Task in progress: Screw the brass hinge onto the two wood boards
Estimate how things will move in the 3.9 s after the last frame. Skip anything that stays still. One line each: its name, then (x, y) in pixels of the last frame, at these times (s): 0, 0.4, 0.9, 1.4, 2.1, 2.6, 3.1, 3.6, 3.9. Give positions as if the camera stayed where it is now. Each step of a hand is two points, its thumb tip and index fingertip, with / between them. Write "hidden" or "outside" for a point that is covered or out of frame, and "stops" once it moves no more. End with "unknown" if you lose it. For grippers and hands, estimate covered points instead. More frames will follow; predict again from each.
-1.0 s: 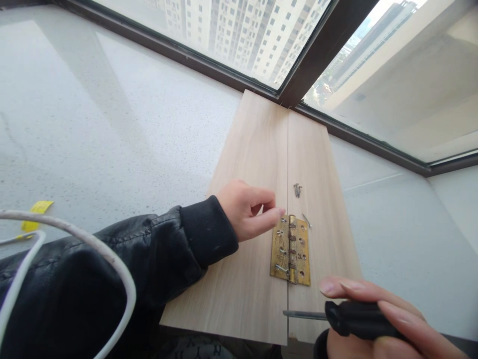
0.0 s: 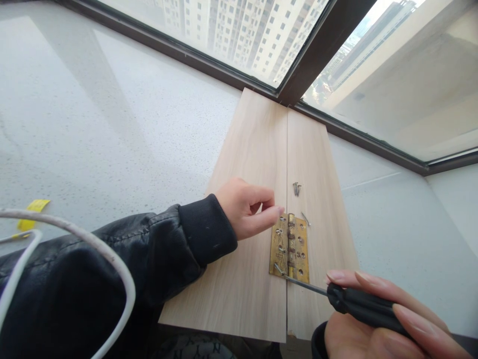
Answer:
black-handled screwdriver: (344, 299) (338, 295) (335, 293) (331, 290) (331, 283) (330, 281) (336, 291) stops
right hand: (368, 320)/(360, 316) (354, 306)/(355, 306) (307, 280)/(351, 274) (301, 281)/(344, 286) (312, 288)/(363, 296) (331, 286)/(347, 282) (307, 279)/(355, 274) (303, 272)/(342, 263) (300, 271)/(335, 262)

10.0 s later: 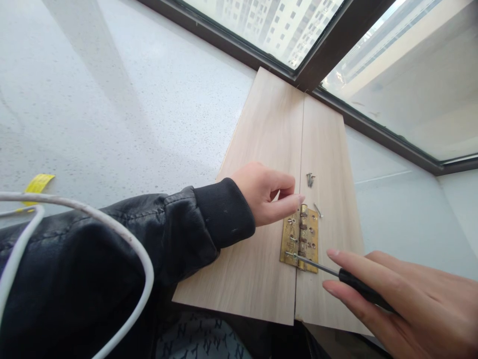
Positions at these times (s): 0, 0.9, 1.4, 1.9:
right hand: (288, 275)/(300, 237) (348, 272)/(327, 263) unknown

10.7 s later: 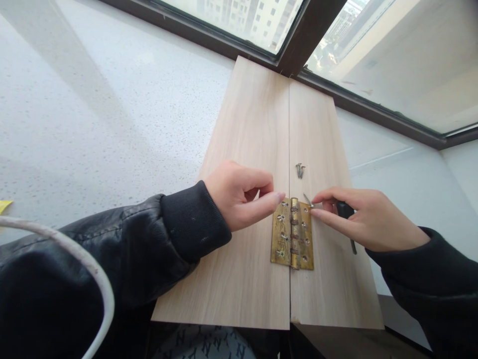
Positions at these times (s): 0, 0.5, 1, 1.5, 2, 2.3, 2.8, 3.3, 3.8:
silver screw: (308, 200) (327, 188) (338, 188) (333, 188) (333, 186) (329, 188) (330, 188) stops
left hand: (278, 192)/(254, 209) (268, 194)/(253, 215) (257, 196)/(252, 217) (262, 196)/(251, 217) (263, 197)/(248, 218) (264, 197)/(250, 218) (264, 198)/(247, 219) (263, 196)/(247, 220) (263, 199)/(251, 217)
right hand: (309, 205)/(313, 207) (311, 197)/(314, 204) (323, 211)/(322, 224) (311, 211)/(319, 224) (310, 210)/(314, 217) (307, 213)/(315, 218) (306, 212)/(311, 216) (307, 210)/(311, 216) (309, 210)/(308, 211)

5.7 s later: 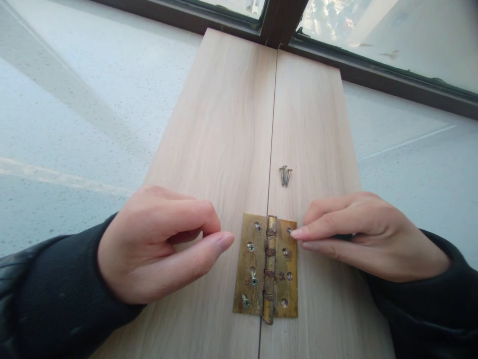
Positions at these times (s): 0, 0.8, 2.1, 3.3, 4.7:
black-handled screwdriver: (341, 237) (341, 237) (416, 212) hidden (362, 243)
silver screw: hidden (295, 231) (297, 233) hidden (280, 244)
left hand: (222, 222)/(198, 256) (219, 222)/(198, 254) (221, 223)/(198, 254) (222, 221)/(201, 250) (231, 221)/(205, 248)
right hand: (294, 242)/(285, 246) (288, 238)/(303, 245) (385, 201)/(458, 199) unknown

